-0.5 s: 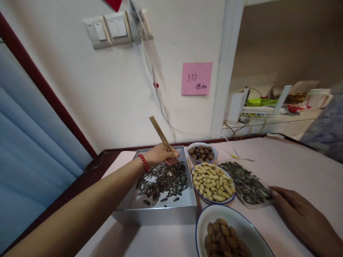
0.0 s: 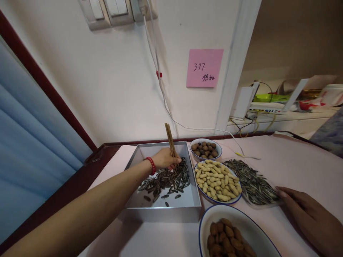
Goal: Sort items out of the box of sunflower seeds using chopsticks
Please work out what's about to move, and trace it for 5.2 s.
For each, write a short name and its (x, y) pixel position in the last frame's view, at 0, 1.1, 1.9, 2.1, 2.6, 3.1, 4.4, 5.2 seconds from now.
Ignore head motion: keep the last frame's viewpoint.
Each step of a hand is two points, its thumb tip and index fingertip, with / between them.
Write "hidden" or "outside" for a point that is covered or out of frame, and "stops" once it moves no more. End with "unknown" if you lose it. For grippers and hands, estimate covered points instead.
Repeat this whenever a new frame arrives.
pair of wooden chopsticks: (172, 146) (172, 146) (167, 141) (159, 134) (218, 118) (198, 118) (161, 140) (168, 149)
left hand: (184, 162)/(181, 162) (183, 161)/(180, 163) (180, 155)/(178, 157) (177, 146)/(175, 149) (243, 137)/(243, 141) (231, 135)/(228, 138) (176, 153)/(176, 154) (178, 165)/(177, 165)

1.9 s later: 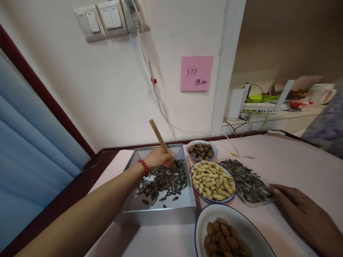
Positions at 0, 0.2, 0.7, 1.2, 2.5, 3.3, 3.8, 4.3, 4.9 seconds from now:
pair of wooden chopsticks: (163, 144) (155, 137) (209, 121) (190, 121) (157, 143) (165, 152) stops
left hand: (176, 157)/(175, 159) (173, 149)/(172, 151) (233, 138)/(233, 141) (222, 136)/(220, 139) (173, 155)/(173, 156) (175, 167)/(174, 167) stops

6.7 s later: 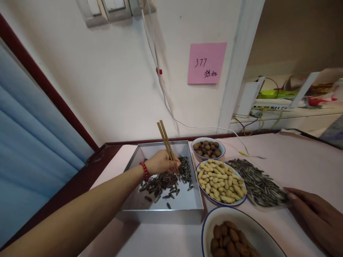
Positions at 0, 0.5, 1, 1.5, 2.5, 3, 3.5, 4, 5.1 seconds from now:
pair of wooden chopsticks: (169, 147) (159, 127) (225, 122) (161, 122) (176, 147) (176, 147) (172, 144) (167, 139) (217, 118)
left hand: (183, 165)/(181, 165) (182, 141)/(182, 142) (257, 140)/(254, 142) (190, 137)/(188, 139) (186, 160)/(187, 159) (186, 160)/(187, 160) (185, 157)/(185, 159) (184, 152)/(182, 153) (250, 139)/(247, 140)
right hand: (289, 194)/(284, 193) (287, 191)/(278, 186) (289, 189)/(279, 184) (287, 192)/(279, 188) (289, 196)/(285, 192) (289, 195)/(285, 193) (288, 194)/(284, 192) (290, 194)/(284, 192) (290, 189)/(279, 185)

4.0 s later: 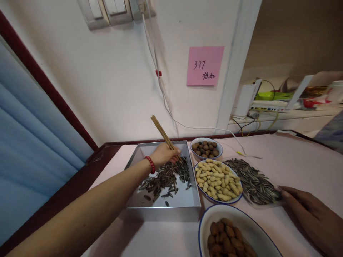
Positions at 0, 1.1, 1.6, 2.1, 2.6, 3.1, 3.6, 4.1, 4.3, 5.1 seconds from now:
pair of wooden chopsticks: (167, 139) (214, 119) (159, 130) (170, 145) (171, 147) (171, 148) (170, 145) (156, 129) (172, 115) (162, 123)
left hand: (182, 152)/(181, 153) (246, 139)/(243, 140) (181, 142)/(179, 143) (180, 159)/(181, 159) (181, 161)/(182, 161) (184, 163)/(182, 163) (182, 161)/(180, 162) (177, 142)/(176, 144) (196, 129)/(196, 131) (189, 137)/(186, 139)
right hand: (284, 192)/(279, 191) (284, 188)/(275, 184) (282, 191)/(276, 188) (285, 193)/(279, 190) (285, 193)/(280, 191) (284, 193)/(279, 190) (284, 192)/(278, 190) (283, 190)/(276, 187) stops

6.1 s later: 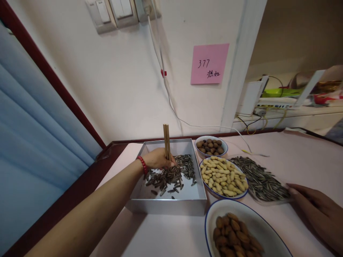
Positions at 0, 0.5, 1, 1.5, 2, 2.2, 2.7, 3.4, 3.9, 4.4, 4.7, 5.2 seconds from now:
pair of wooden chopsticks: (168, 148) (166, 146) (167, 149) (165, 147) (167, 151) (168, 151) (168, 151) (170, 154) (169, 147) (164, 143) (158, 138) (197, 114)
left hand: (175, 166)/(176, 166) (176, 163)/(176, 163) (176, 167)/(176, 166) (175, 162)/(176, 161) (176, 166)/(177, 165) (176, 165)/(177, 166) (176, 166)/(177, 167) (178, 170)/(179, 170) (179, 167)/(177, 168) (177, 161)/(176, 162) (176, 151)/(175, 154) (224, 132)/(223, 134)

